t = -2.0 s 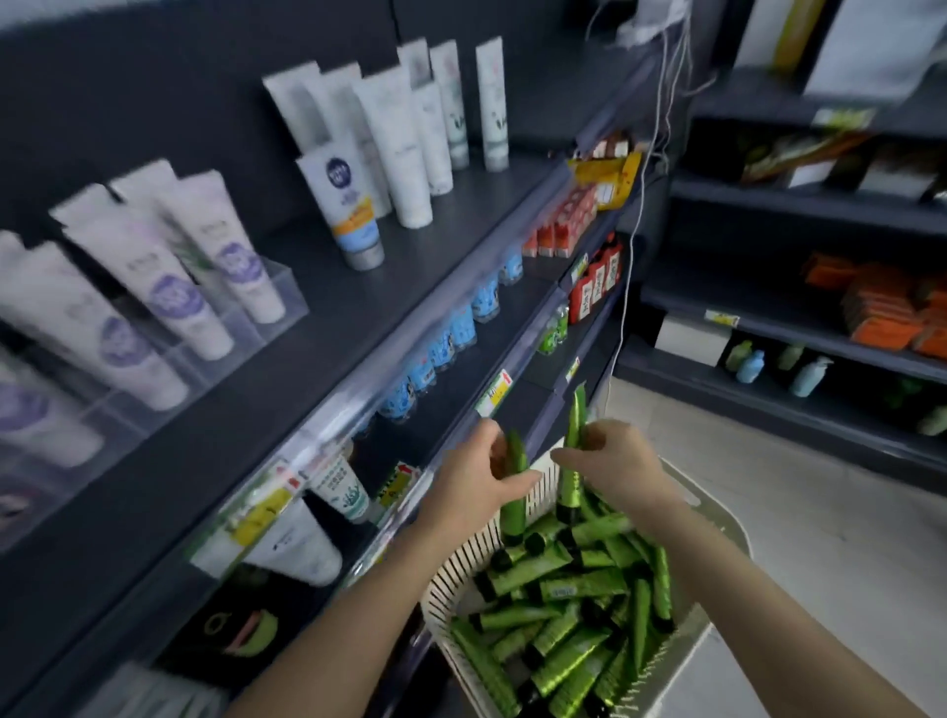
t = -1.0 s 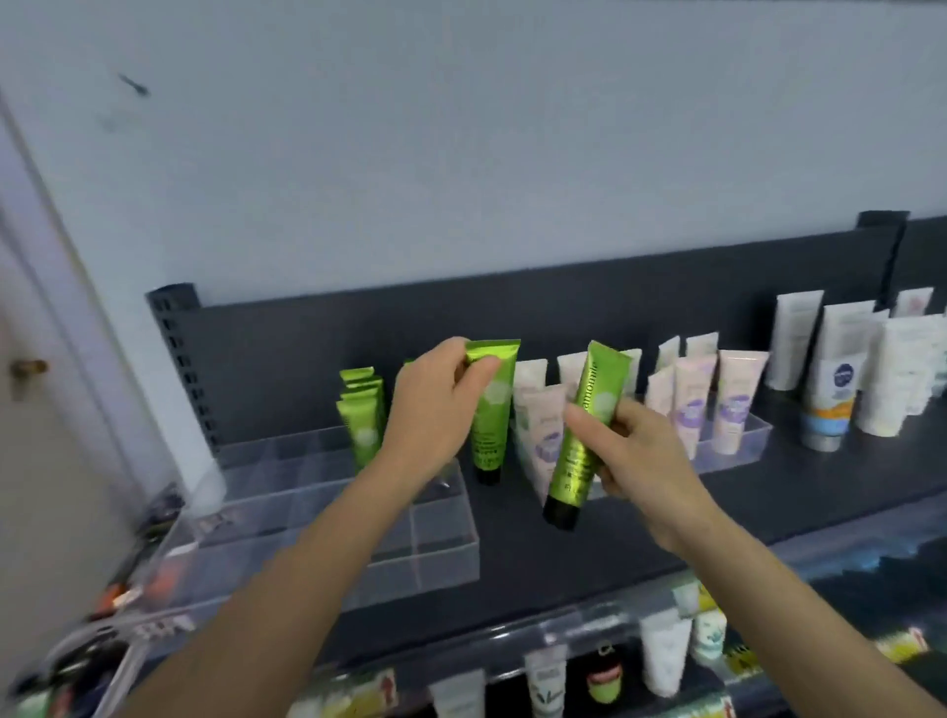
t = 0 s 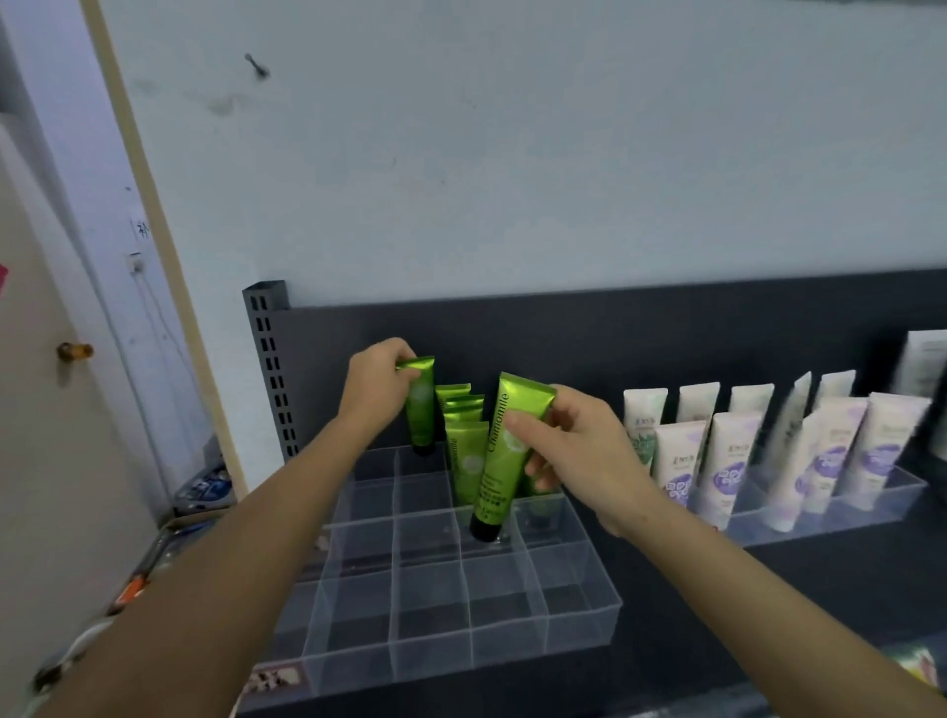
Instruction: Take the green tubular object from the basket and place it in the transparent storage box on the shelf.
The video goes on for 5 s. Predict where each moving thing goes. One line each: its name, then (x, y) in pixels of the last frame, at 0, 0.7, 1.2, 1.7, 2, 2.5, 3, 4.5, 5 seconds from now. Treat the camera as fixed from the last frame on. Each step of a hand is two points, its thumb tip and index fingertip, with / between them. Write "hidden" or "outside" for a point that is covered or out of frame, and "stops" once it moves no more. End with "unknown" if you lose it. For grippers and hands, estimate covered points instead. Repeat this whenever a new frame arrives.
green tube with black cap: (420, 404) (403, 429) (402, 394) stops
green tube with black cap: (506, 456) (407, 400) (398, 440) stops
left hand: (412, 372)/(414, 370) (384, 395)/(390, 376) (344, 403)/(356, 380) (391, 400)/(392, 368) (559, 403)/(552, 357) outside outside outside outside
right hand: (508, 415)/(514, 423) (419, 371)/(426, 367) (408, 411)/(408, 399) (441, 379)/(440, 357) (585, 388)/(585, 373) outside outside outside outside

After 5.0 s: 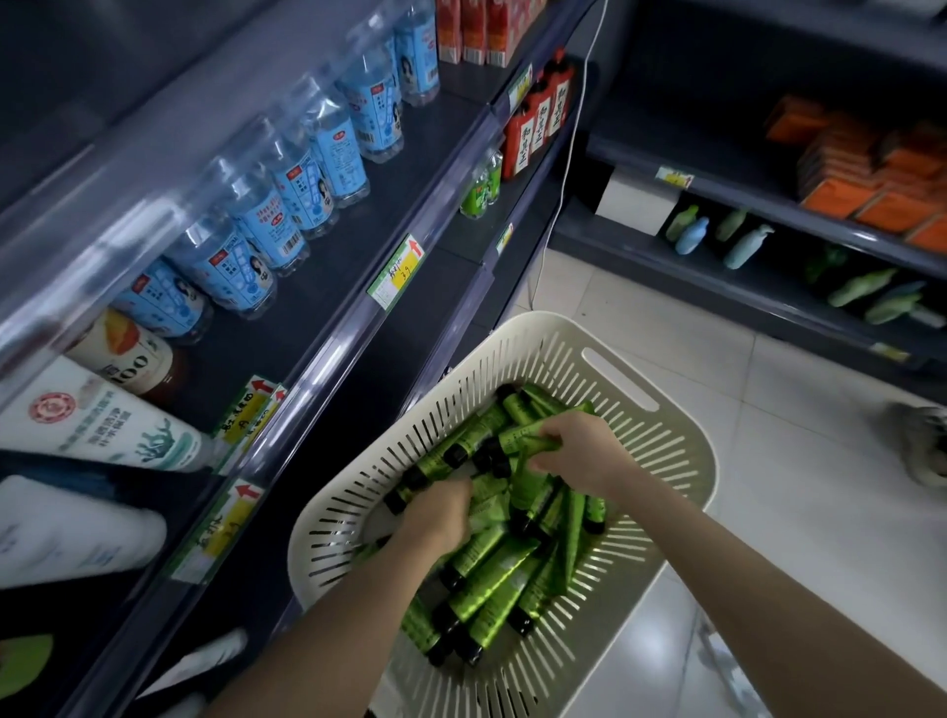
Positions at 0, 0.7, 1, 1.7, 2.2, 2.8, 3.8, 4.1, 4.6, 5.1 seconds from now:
green tube with black cap: (485, 511) (402, 443) (136, 398) hidden hidden hidden hidden hidden hidden hidden
green tube with black cap: (530, 483) (453, 399) (234, 319) hidden hidden hidden hidden hidden hidden hidden
left hand: (457, 523)/(468, 502) (396, 415)/(383, 404) (76, 311)/(35, 330) unknown
right hand: (529, 461)/(546, 463) (440, 351)/(477, 362) (96, 205)/(233, 243) unknown

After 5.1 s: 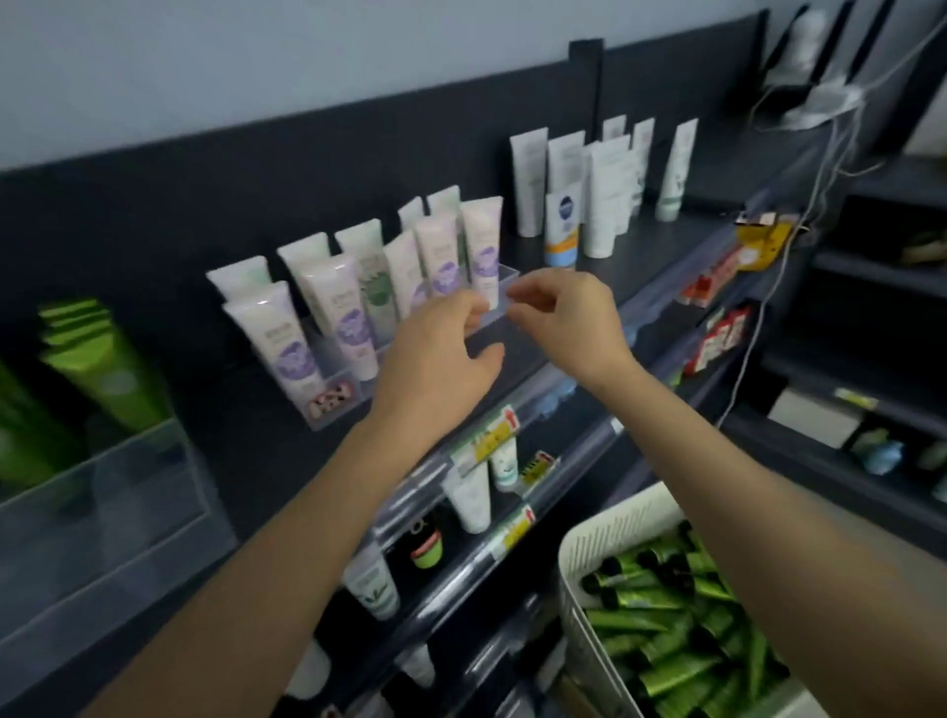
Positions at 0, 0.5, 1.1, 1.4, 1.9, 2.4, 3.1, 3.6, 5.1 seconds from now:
green tube with black cap: hidden hidden hidden hidden hidden (702, 558) (631, 359) (221, 363) outside
green tube with black cap: hidden hidden hidden hidden (753, 580) (762, 568) (673, 358) (313, 346) outside
left hand: (499, 342)/(487, 310) (682, 503)/(667, 482) (665, 566)/(654, 560) (674, 561)/(666, 559) (683, 557)/(688, 560) (694, 582)/(692, 573) (632, 357)/(621, 348) (307, 324)/(297, 321) outside
right hand: (514, 310)/(513, 297) (735, 530)/(728, 527) (751, 584)/(735, 560) (762, 577)/(752, 576) (778, 568)/(785, 567) (775, 547)/(785, 550) (640, 333)/(689, 339) (336, 292)/(386, 302) outside

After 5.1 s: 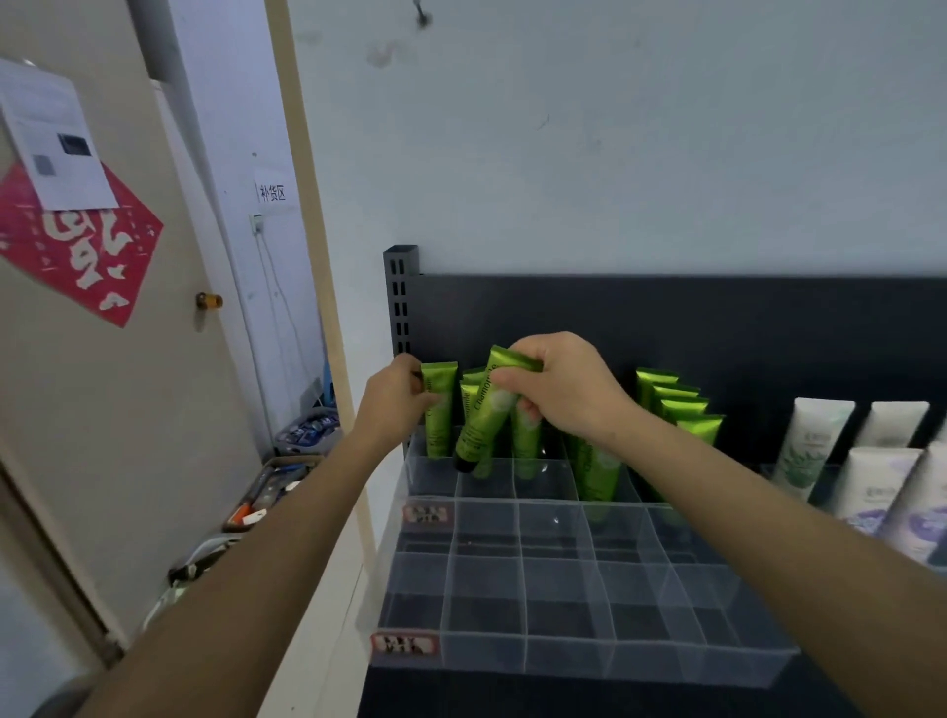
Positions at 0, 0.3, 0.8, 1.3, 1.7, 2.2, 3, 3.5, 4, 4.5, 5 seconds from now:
green tube with black cap: (438, 410) (425, 375) stops
green tube with black cap: (490, 410) (445, 400) (436, 429) (434, 428) (426, 418) (417, 406) stops
left hand: (439, 395)/(421, 374) (397, 403)/(394, 365) (380, 424)/(379, 378) (407, 421)/(394, 377) (525, 406)/(502, 346) outside outside outside outside outside outside
right hand: (496, 370)/(503, 388) (456, 362)/(461, 376) (446, 385)/(441, 390) (448, 370)/(435, 376) (560, 348)/(556, 334) outside outside outside outside outside outside

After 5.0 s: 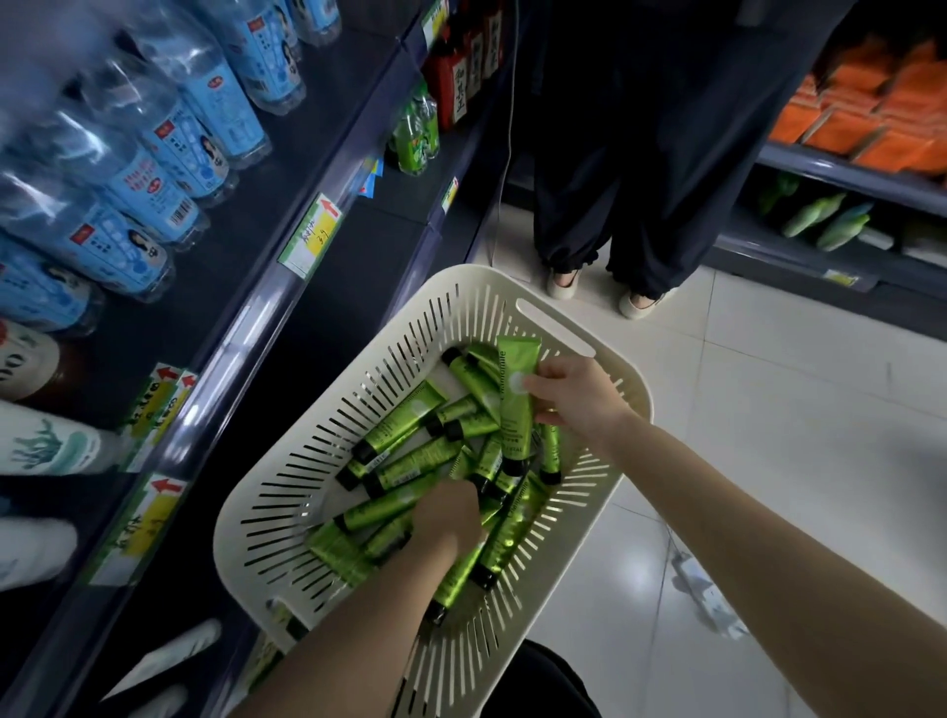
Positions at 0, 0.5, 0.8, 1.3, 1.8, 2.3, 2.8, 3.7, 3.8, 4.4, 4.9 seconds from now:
green tube with black cap: hidden (420, 515) (358, 483) hidden hidden hidden hidden hidden hidden hidden hidden
green tube with black cap: (516, 404) (485, 399) (424, 380) outside hidden hidden hidden hidden hidden hidden hidden
left hand: (479, 528)/(470, 524) (443, 488)/(419, 499) (362, 441)/(352, 444) outside unknown
right hand: (512, 381)/(524, 393) (484, 371)/(487, 379) (414, 328)/(429, 363) unknown

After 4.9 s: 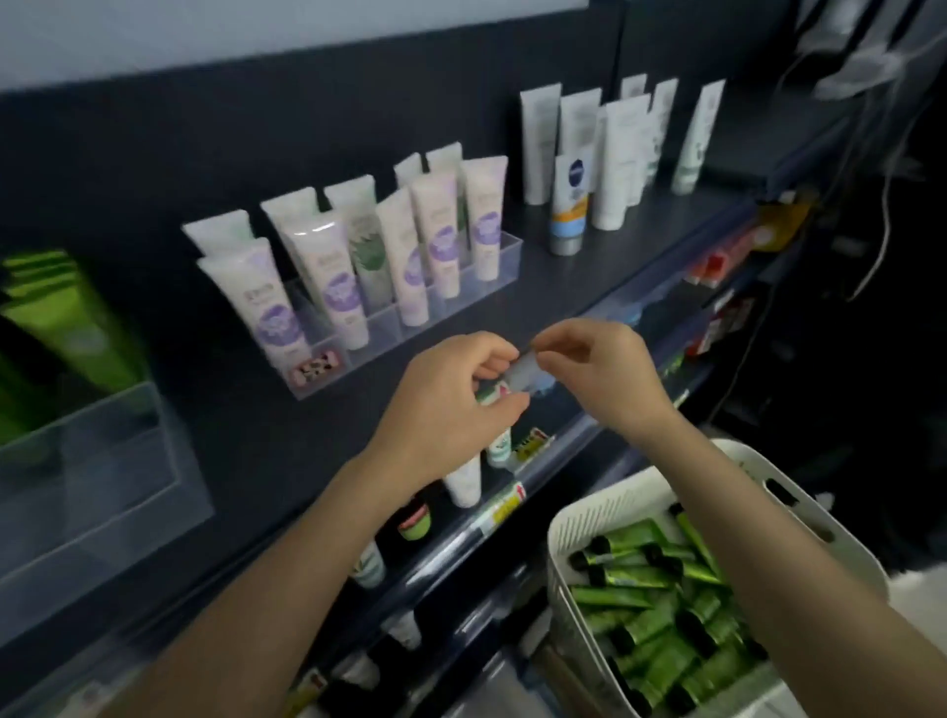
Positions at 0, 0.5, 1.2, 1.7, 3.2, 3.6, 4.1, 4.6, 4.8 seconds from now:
green tube with black cap: hidden hidden hidden hidden (671, 507) (647, 404) (488, 256) (94, 269) outside
green tube with black cap: hidden hidden hidden (726, 537) (722, 504) (726, 391) (579, 254) (213, 260) (82, 297)
left hand: (524, 399)/(518, 355) (675, 499)/(663, 485) (649, 560)/(641, 556) (636, 586)/(644, 598) (676, 537)/(670, 513) (657, 433)/(640, 412) (515, 289)/(486, 269) (157, 299)/(97, 278) outside
right hand: (540, 359)/(535, 349) (728, 521)/(720, 524) (705, 589)/(684, 572) (724, 544)/(723, 537) (730, 532)/(727, 533) (706, 432)/(693, 409) (533, 308)/(533, 282) (181, 288)/(183, 289) (45, 317)/(58, 305)

